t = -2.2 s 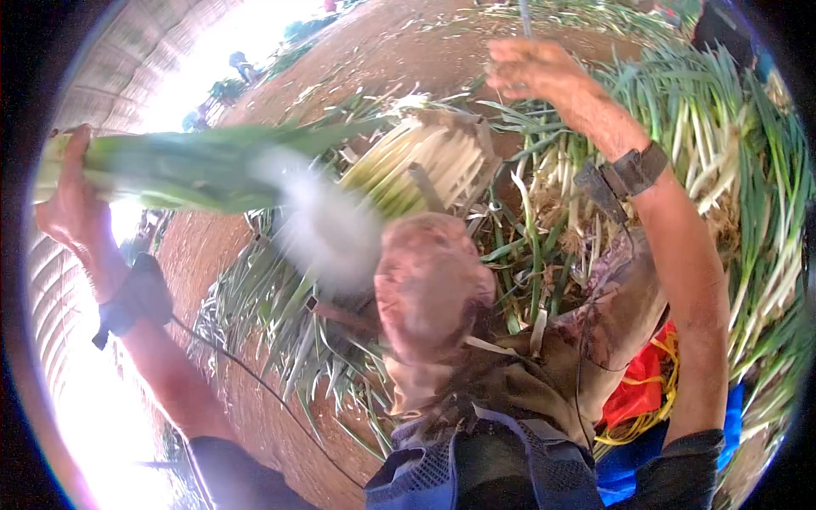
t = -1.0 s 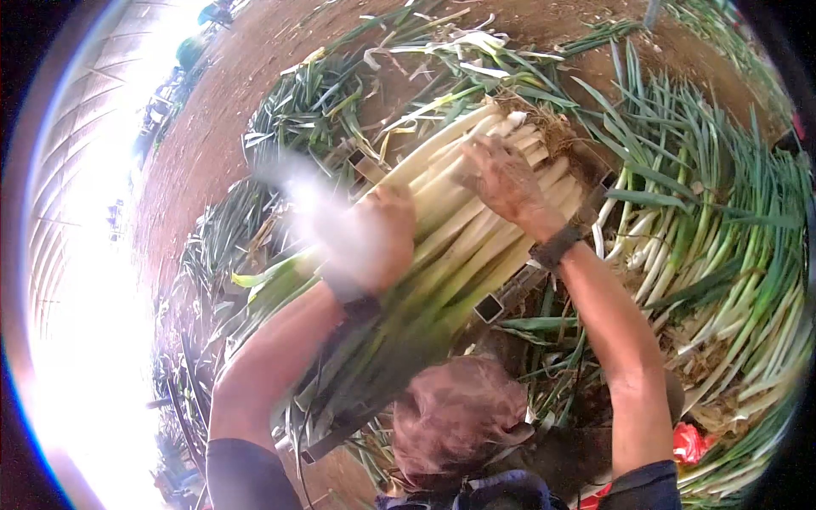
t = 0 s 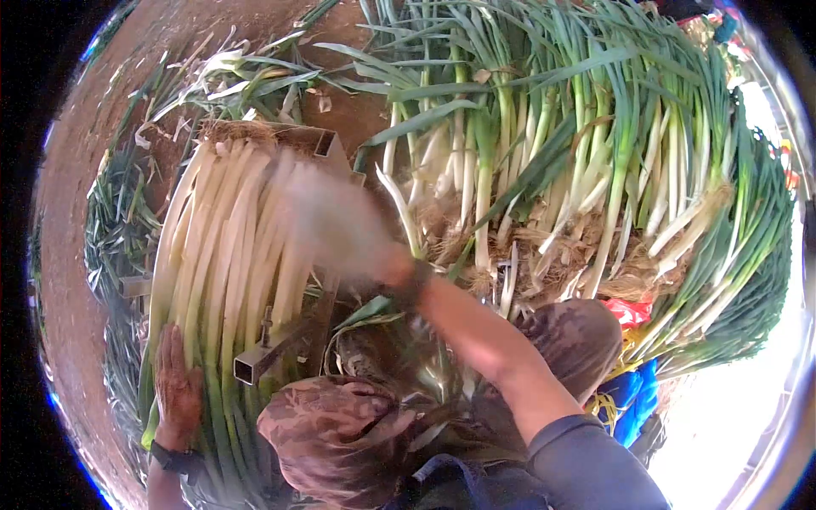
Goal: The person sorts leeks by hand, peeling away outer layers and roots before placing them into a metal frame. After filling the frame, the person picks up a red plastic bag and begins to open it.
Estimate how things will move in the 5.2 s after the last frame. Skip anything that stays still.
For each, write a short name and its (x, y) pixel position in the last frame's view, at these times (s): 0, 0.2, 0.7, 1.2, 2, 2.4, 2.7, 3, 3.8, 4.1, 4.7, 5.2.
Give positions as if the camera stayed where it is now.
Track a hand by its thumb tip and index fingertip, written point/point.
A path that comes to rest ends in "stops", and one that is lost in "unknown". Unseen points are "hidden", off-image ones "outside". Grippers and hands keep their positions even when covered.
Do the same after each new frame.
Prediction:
single thick leek: (485, 153) (490, 159) (483, 190) (471, 439) (149, 495) hidden hidden (172, 495) (218, 311) (242, 287) stops
bunch of three leeks: hidden hidden hidden hidden hidden hidden hidden hidden hidden hidden (507, 100) (470, 132)
left hand: (189, 372)/(173, 326) (190, 368)/(174, 324) (189, 364)/(172, 325) (192, 400)/(161, 351) unknown
right hand: (305, 210)/(306, 198) (456, 226)/(474, 223) (447, 273)/(451, 266) outside/(376, 471) (465, 372)/(460, 332) (406, 249)/(413, 211) (375, 288)/(380, 250) (381, 319)/(377, 287) (368, 303)/(369, 288) (391, 237)/(396, 225) (503, 145)/(510, 149) (454, 201)/(468, 198)

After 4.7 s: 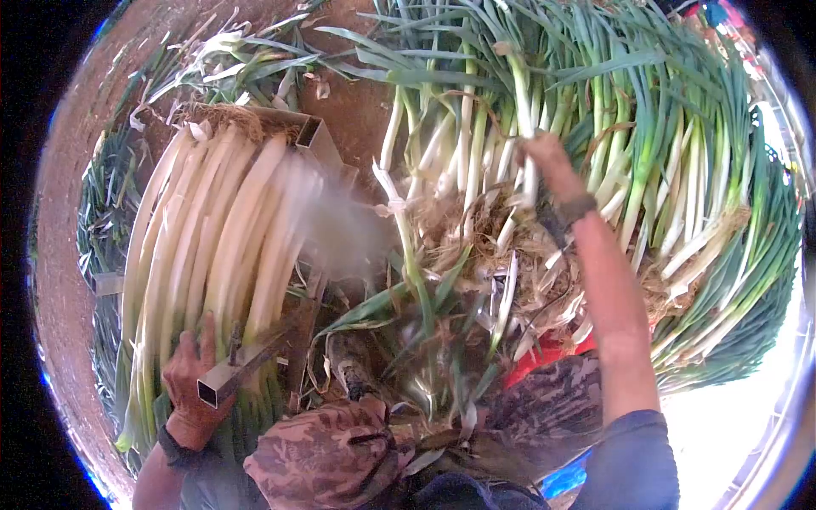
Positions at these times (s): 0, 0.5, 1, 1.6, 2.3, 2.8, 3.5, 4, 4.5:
bunch of three leeks: (522, 96) (478, 128) (634, 92) (435, 101) (453, 256) (619, 310) outside outside (522, 481)
left hand: (238, 359)/(204, 306) (237, 363)/(202, 305) (236, 356)/(203, 305) (229, 359)/(200, 311) (219, 384)/(187, 333) outside/(154, 484) outside (534, 491)/(549, 476) (505, 498)/(525, 483)
right hand: (514, 145)/(521, 150) (455, 203)/(471, 200) (676, 157)/(630, 131) (459, 147)/(473, 129) (535, 289)/(535, 287) (698, 318)/(694, 315) outside outside unknown

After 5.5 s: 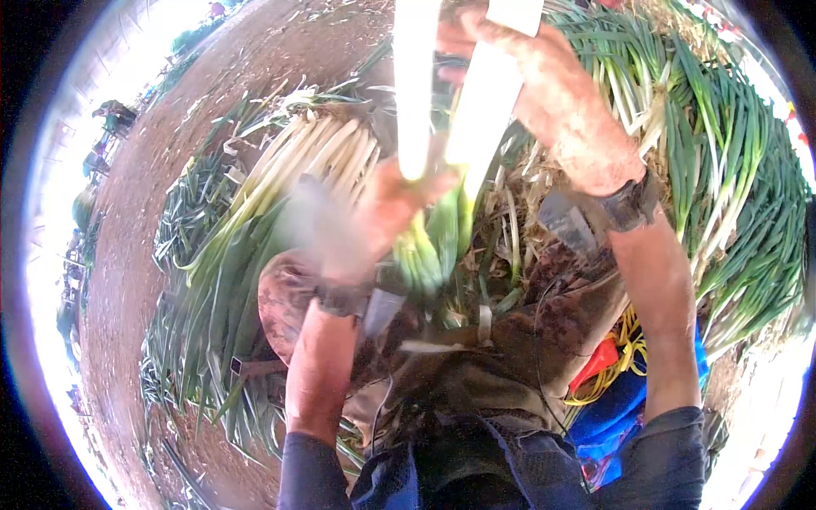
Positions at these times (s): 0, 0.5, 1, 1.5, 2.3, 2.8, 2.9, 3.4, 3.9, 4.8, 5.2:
bunch of three leeks: (440, 166) (412, 194) (336, 161) (462, 181) (322, 132) (236, 154) (229, 162) (446, 216) (444, 220) (460, 238) (439, 219)
left hand: (442, 175)/(444, 145) (413, 203)/(417, 170) (367, 163)/(381, 108) (473, 206)/(487, 175) (363, 132)/(359, 94) (263, 135)/(246, 92) (252, 140)/(240, 99) (468, 252)/(477, 234) (471, 268)/(482, 234) (472, 285)/(483, 266) (461, 255)/(471, 236)
right hand: (470, 23)/(455, 20) (491, 52)/(473, 33) (417, 109)/(413, 105) (525, 99)/outside (424, 198)/(417, 171) (461, 136)/(454, 118) (471, 141)/(465, 124) (432, 116)/(397, 85) (445, 147)/(425, 125) outside (473, 141)/(447, 95)

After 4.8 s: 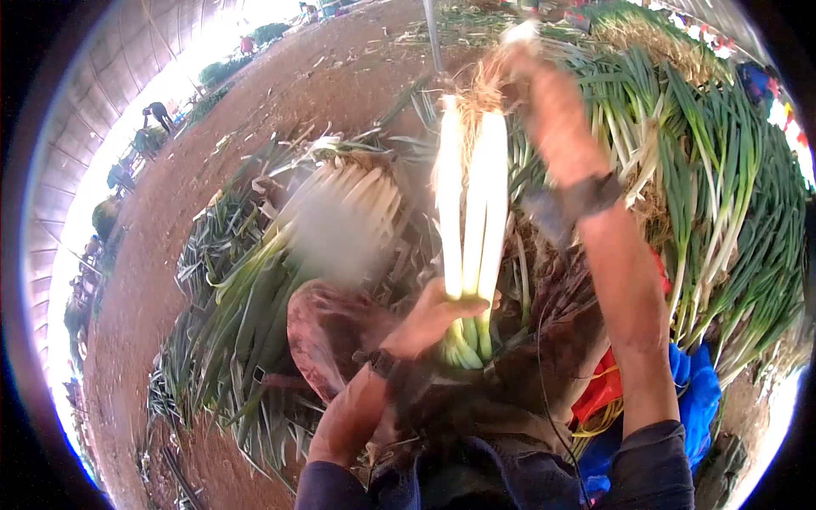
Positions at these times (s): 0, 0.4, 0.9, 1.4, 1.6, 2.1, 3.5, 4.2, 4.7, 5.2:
bunch of three leeks: (468, 268) (451, 248) (459, 257) (445, 110) (153, 274) (104, 330) (345, 256) (349, 244) (337, 244) (350, 245)
left hand: (478, 308)/(488, 292) (468, 281)/(477, 266) (485, 292)/(491, 257) (470, 158)/(473, 126) (109, 91)/(134, 24) (113, 366)/(96, 354) (337, 254)/(329, 249) (353, 246)/(346, 236) (334, 261)/(326, 239) (335, 264)/(337, 238)
right hand: (509, 58)/(513, 51) (472, 184)/(455, 149) (438, 163)/(408, 164) unknown

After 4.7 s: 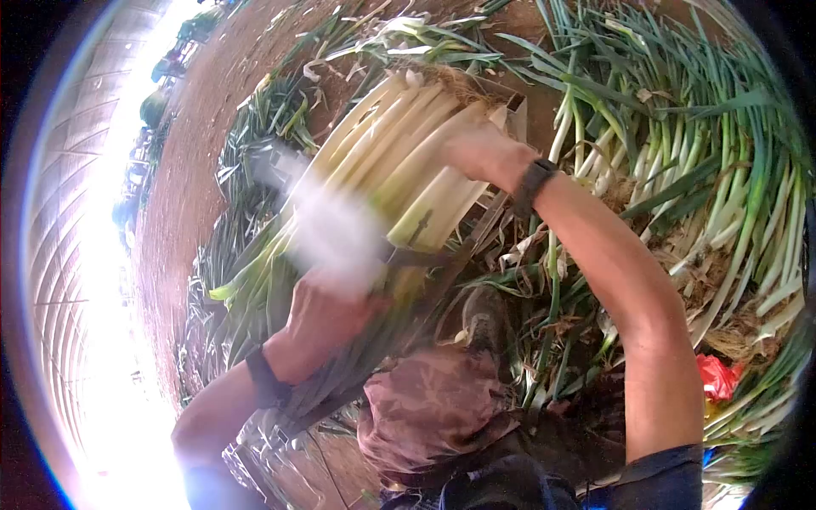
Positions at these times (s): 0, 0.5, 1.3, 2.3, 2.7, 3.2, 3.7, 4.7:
bunch of three leeks: (395, 223) (416, 226) stops
bunch of leeks with a loose outer leaf: hidden hidden (630, 158) (627, 150) (627, 140) (611, 122) (625, 80) (657, 110)
left hand: (380, 302)/(371, 259) (381, 311)/(389, 265) (387, 306)/(387, 246) (382, 298)/(387, 244) (389, 300)/(392, 257) (372, 305)/(375, 263) (367, 307)/(364, 260) (382, 299)/(387, 259)
right hand: (466, 155)/(459, 158) (434, 170)/(434, 169) (630, 227)/(626, 222) (655, 207)/(661, 203) (646, 193)/(654, 194) (622, 146)/(631, 146) (627, 103)/(640, 110) (668, 138)/(659, 135)

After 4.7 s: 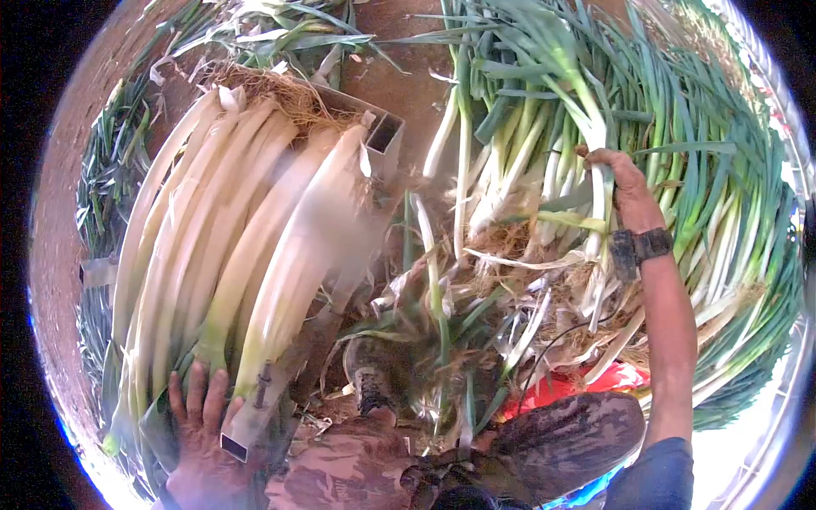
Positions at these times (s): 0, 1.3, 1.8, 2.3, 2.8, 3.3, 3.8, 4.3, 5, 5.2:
bunch of leeks with a loose outer leaf: (590, 127) (490, 499) (586, 508) (540, 407) (507, 406) (575, 439) hidden (672, 416) (672, 385) (667, 374)
left hand: (258, 438)/(242, 392) outside outside (499, 474)/(519, 467) (477, 459)/(486, 444) (455, 441)/(451, 418) unknown
right hand: (600, 164)/(587, 159) outside outside (504, 420)/(501, 399) (482, 441)/(482, 428) outside outside/(706, 488) (654, 402)/(660, 393) (717, 377)/(726, 369) (714, 365)/(723, 360)

